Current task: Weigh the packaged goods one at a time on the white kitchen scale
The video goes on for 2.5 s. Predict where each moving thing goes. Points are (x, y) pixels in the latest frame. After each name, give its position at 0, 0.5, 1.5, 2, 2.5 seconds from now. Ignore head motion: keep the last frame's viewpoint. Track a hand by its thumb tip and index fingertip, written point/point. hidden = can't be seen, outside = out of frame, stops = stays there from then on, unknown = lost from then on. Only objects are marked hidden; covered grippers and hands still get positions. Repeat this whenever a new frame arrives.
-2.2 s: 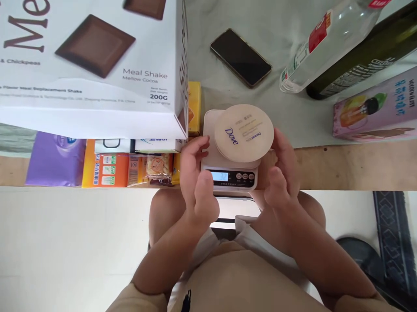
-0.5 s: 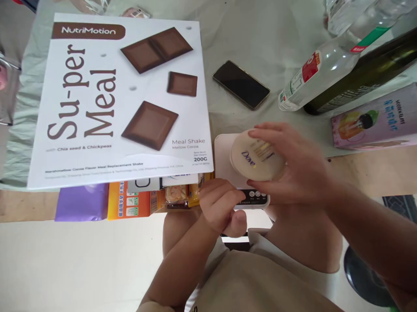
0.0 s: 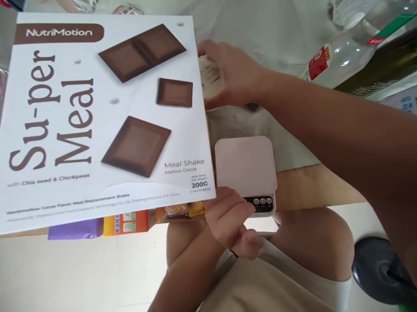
round cream Dove jar: (210, 80) (209, 86) (213, 90) (211, 87) (211, 87)
right hand: (207, 112)/(195, 57) (215, 116)/(200, 75) (223, 107)/(202, 71) (390, 79)/(406, 49) outside

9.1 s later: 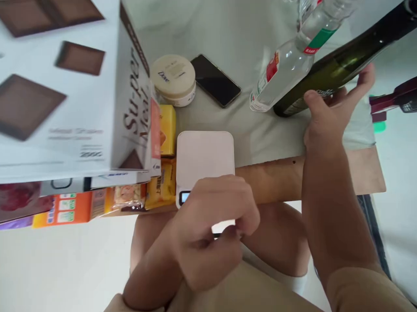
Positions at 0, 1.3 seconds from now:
dark green glass bottle: (339, 69) (328, 122)
right hand: (303, 96)/(356, 70) (305, 166)/(326, 132)

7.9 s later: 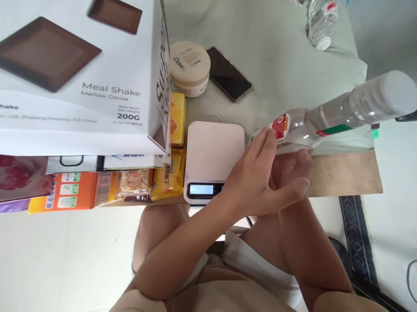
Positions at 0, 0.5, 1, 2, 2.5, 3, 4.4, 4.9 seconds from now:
clear bottle with red and green labels: (306, 128) (282, 136) (238, 133) (238, 138) (239, 137) (238, 138) (245, 137) (247, 135)
left hand: (312, 189)/(284, 131) (246, 189)/(256, 140) (208, 193)/(201, 140) (207, 199)/(206, 140) (216, 194)/(213, 139) (213, 197)/(212, 153) (206, 193)/(208, 150) (208, 189)/(212, 151)

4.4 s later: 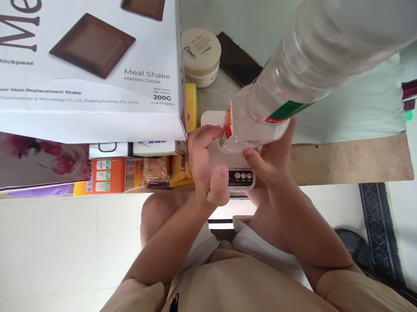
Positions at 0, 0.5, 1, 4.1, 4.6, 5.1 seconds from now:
clear bottle with red and green labels: (262, 113) (263, 111) hidden (354, 73) stops
white Super Meal shake box: (91, 65) (91, 65) (91, 65) (266, 117) (239, 130) (238, 128)
left hand: (223, 172)/(223, 133) (225, 169)/(227, 133) (245, 171)/(236, 126) (269, 159)/(247, 163) (241, 150)/(235, 152) (244, 180)/(248, 187)

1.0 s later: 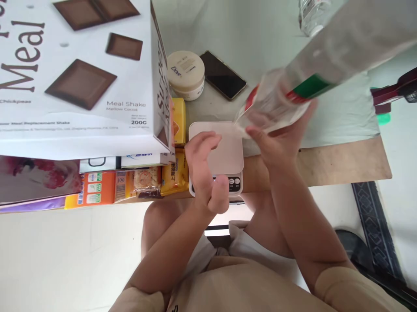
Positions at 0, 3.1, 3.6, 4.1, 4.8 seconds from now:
white Super Meal shake box: (81, 76) (229, 135) (210, 147) (221, 140) (225, 148)
left hand: (223, 180)/(215, 140) (227, 173)/(220, 174) (208, 164)/(208, 165) (208, 191)/(219, 195) (181, 192)/(191, 172)

